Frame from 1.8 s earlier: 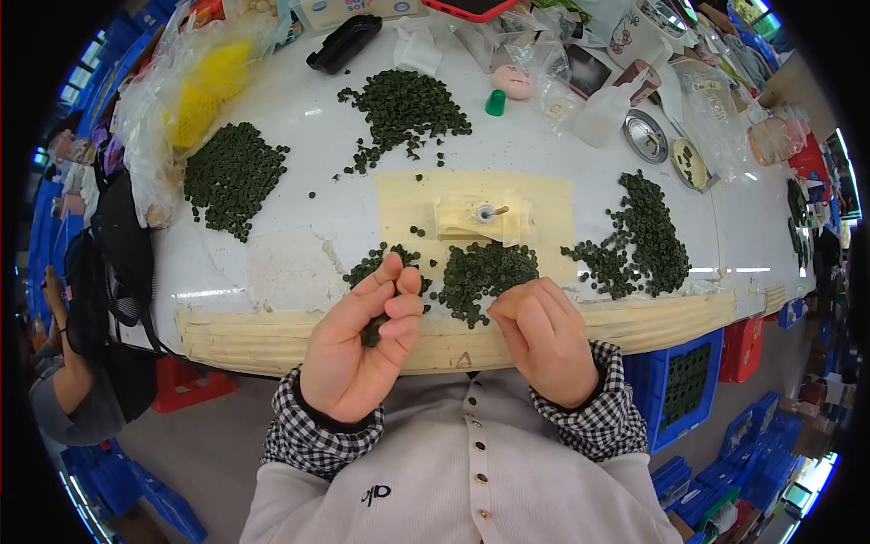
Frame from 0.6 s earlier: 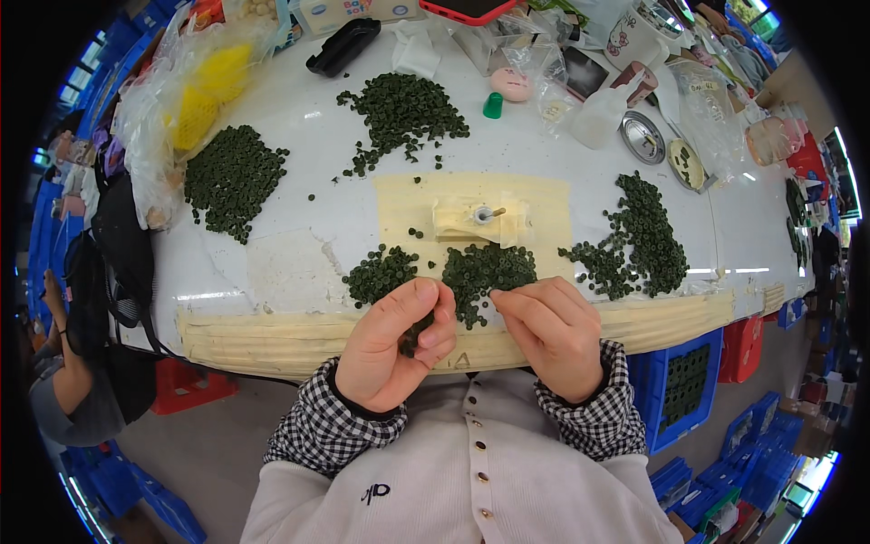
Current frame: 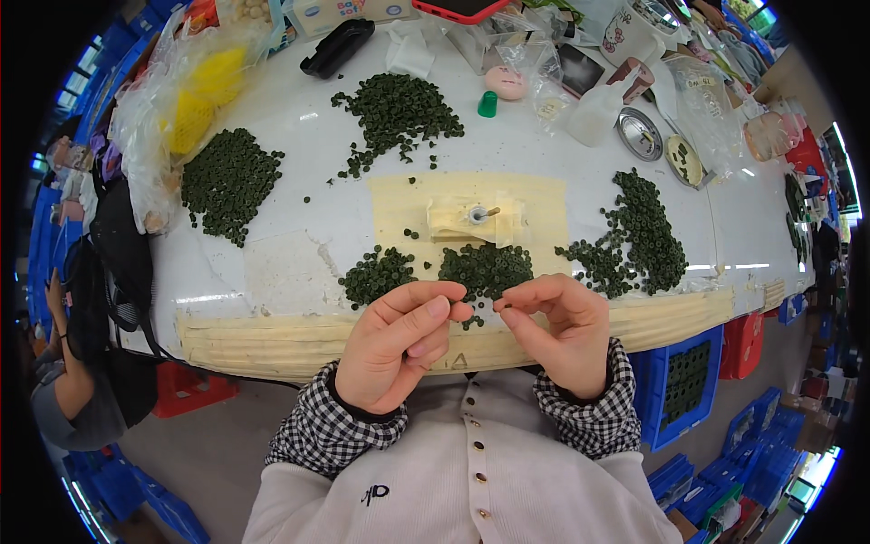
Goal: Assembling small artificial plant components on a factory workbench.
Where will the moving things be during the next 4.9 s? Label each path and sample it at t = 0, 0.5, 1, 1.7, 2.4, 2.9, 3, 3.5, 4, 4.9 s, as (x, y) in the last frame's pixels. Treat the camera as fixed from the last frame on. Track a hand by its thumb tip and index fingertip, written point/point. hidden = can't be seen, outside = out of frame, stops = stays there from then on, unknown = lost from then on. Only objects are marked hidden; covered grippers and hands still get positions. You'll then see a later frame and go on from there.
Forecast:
handful of small green plastic plant parts: (406, 352) (409, 345) (421, 323) (415, 330) (412, 329) (413, 337) (413, 337) (410, 343) (334, 307) (401, 335)
small green plastic disc: (507, 305) (502, 306) (497, 322) (472, 324) hidden hidden hidden hidden hidden hidden
small green plastic bud: (450, 302) (448, 301) (457, 317) (466, 325) (463, 329) (473, 333) (473, 331) (471, 333) (385, 282) hidden
left hand: (432, 304)/(455, 288) (431, 302)/(457, 286) (443, 324)/(456, 305) (460, 337)/(464, 314) (454, 339)/(454, 320) (459, 339)/(466, 333) (458, 337)/(465, 331) (459, 337)/(460, 333) (378, 289)/(379, 289) (402, 281)/(440, 279)
right hand: (509, 315)/(507, 297) (512, 314)/(514, 300) (507, 329)/(504, 312) (486, 327)/(492, 316) (483, 344)/(479, 327) (488, 340)/(491, 326) (488, 339)/(490, 326) (487, 339)/(484, 324) (501, 314)/(506, 309) (510, 307)/(502, 288)

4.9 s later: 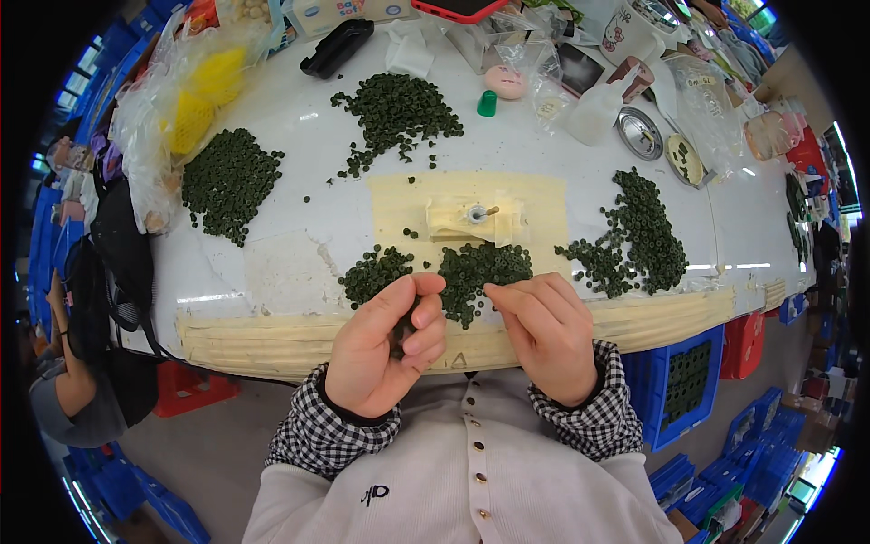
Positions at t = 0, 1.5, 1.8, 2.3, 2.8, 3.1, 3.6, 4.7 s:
handful of small green plastic plant parts: (400, 335) (408, 356) (417, 314) (418, 324) (411, 328) (410, 327) (422, 330) (414, 337)
small green plastic bud: hidden hidden (453, 310) (461, 323) (466, 323) (464, 321) (474, 335) (471, 330)
left hand: (401, 280)/(439, 279) (430, 307)/(454, 294) (435, 310)/(457, 292) (445, 331)/(451, 312) (458, 339)/(454, 315) (455, 338)/(450, 316) (461, 341)/(468, 329) (460, 331)/(468, 324)
right hand: (509, 306)/(501, 287) (502, 321)/(497, 309) (501, 325)/(494, 313) (490, 330)/(490, 316) (486, 325)/(489, 315) (483, 329)/(484, 319) stops

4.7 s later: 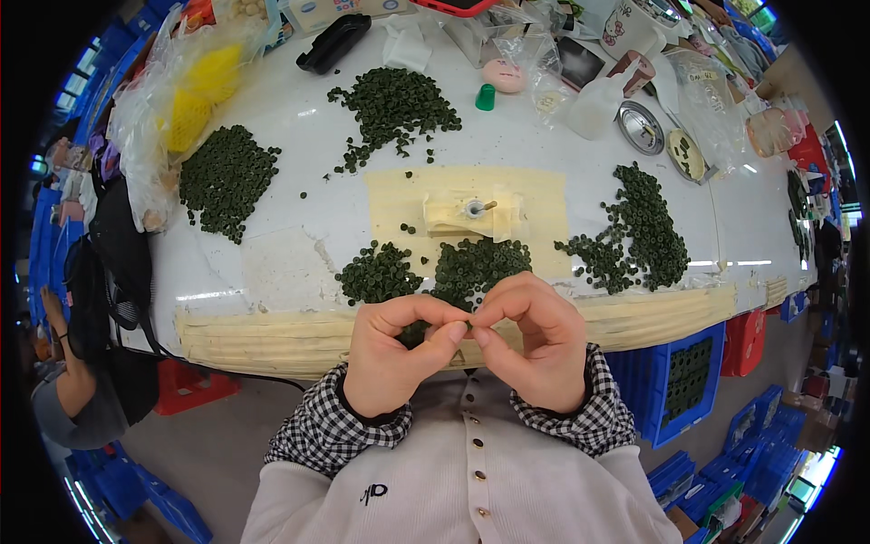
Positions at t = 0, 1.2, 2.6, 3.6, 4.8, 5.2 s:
handful of small green plastic plant parts: (412, 333) (347, 338) hidden hidden (413, 338) (413, 335)
small green plastic bud: hidden hidden (451, 320) (468, 347) (469, 333) (469, 334)
left hand: (458, 328)/(466, 320) (352, 283)/(367, 258) (432, 321)/(459, 306) (449, 339)/(473, 337) (460, 340)/(464, 336) (456, 336)/(463, 337)
right hand: (481, 332)/(483, 321) (486, 311)/(493, 302) (480, 316)/(491, 311) (484, 348)/(486, 338) (485, 334)/(486, 326) (487, 334)/(484, 325)

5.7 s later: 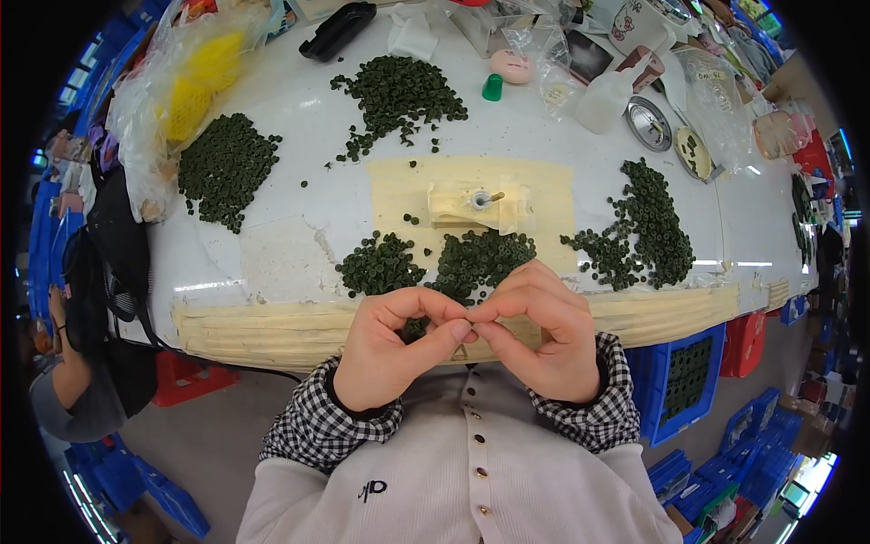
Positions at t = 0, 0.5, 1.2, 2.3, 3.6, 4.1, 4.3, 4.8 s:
handful of small green plastic plant parts: (413, 329) (412, 332) (331, 302) hidden hidden hidden hidden (426, 323)
small green plastic bud: (470, 322) (471, 326) (384, 271) hidden hidden hidden hidden hidden
left hand: (460, 327)/(467, 321) (459, 335)/(461, 326) (376, 280)/(376, 278) (427, 300)/(452, 322) (447, 306)/(466, 314) (450, 306)/(465, 319) (447, 302)/(461, 326) (457, 311)/(467, 325)
right hand: (487, 324)/(482, 311) (488, 329)/(481, 313) (478, 329)/(487, 319) (518, 300)/(518, 287) (491, 319)/(495, 309) (480, 327)/(485, 320) (480, 327)/(485, 319) (482, 334)/(491, 322)

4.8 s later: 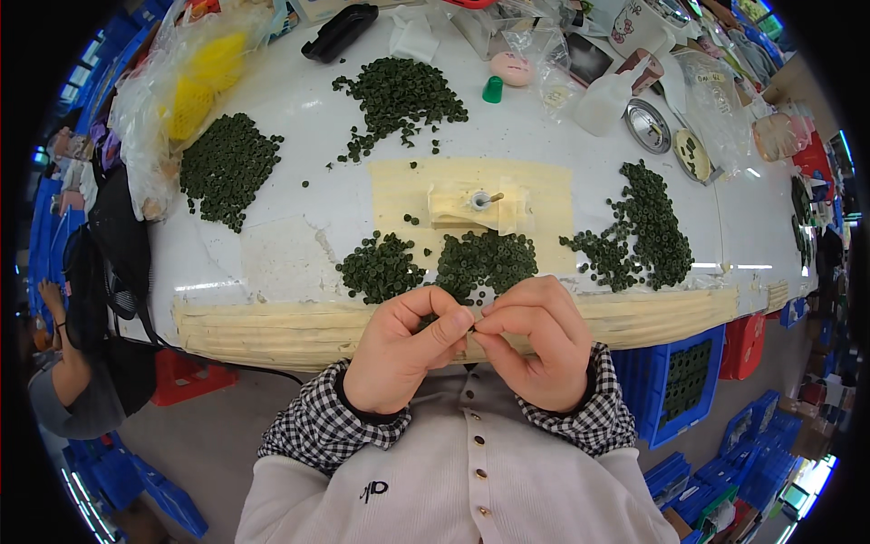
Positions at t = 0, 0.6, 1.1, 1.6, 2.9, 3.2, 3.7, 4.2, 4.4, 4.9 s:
handful of small green plastic plant parts: (426, 322) (416, 328) (416, 330) (397, 317) hidden hidden (414, 322) (417, 322) (415, 326) hidden
small green plastic bud: (472, 328) (474, 323) (475, 325) (451, 305) hidden hidden hidden hidden hidden hidden
left hand: (457, 310)/(467, 325) (463, 330)/(468, 322) (465, 334)/(467, 326) (444, 311)/(445, 307) (436, 312)/(467, 301) (435, 302)/(459, 306) (439, 319)/(451, 319) (452, 323)/(463, 301) (445, 324)/(464, 310) (449, 320)/(471, 316)
right hand: (481, 334)/(491, 322) (489, 327)/(493, 318) (488, 329)/(489, 317) (498, 308)/(503, 296) (506, 311)/(503, 298) (498, 319)/(503, 307) (493, 335)/(492, 321) (494, 332)/(494, 317) (494, 331)/(496, 320) (489, 326)/(493, 316)

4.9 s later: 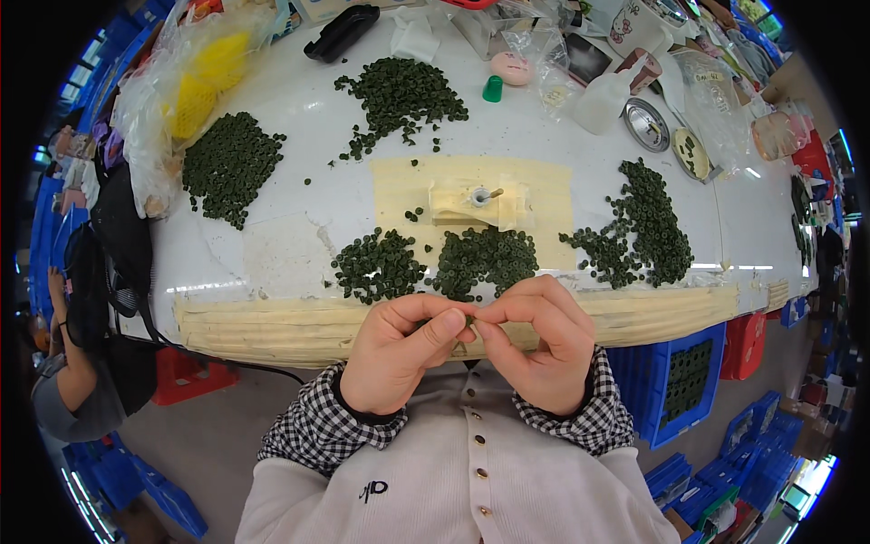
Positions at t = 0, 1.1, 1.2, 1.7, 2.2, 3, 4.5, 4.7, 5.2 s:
handful of small green plastic plant parts: hidden (415, 333) (415, 334) (417, 338) (334, 303) hidden (428, 317) (426, 318) (418, 313)
small green plastic bud: (469, 321) (472, 326) (471, 327) (475, 331) (387, 279) hidden hidden hidden hidden
left hand: (450, 315)/(471, 312) (460, 334)/(466, 328) (460, 333)/(466, 328) (462, 338)/(467, 331) (378, 290)/(377, 285) (444, 308)/(464, 330) (455, 317)/(470, 299) (455, 318)/(467, 305) (449, 309)/(459, 297)
right hand: (489, 321)/(493, 311) (488, 333)/(494, 321) (488, 332)/(491, 321) (489, 335)/(487, 323) (537, 285)/(544, 279) (507, 297)/(511, 291) (504, 318)/(503, 308) (499, 320)/(496, 308) (505, 304)/(508, 293)

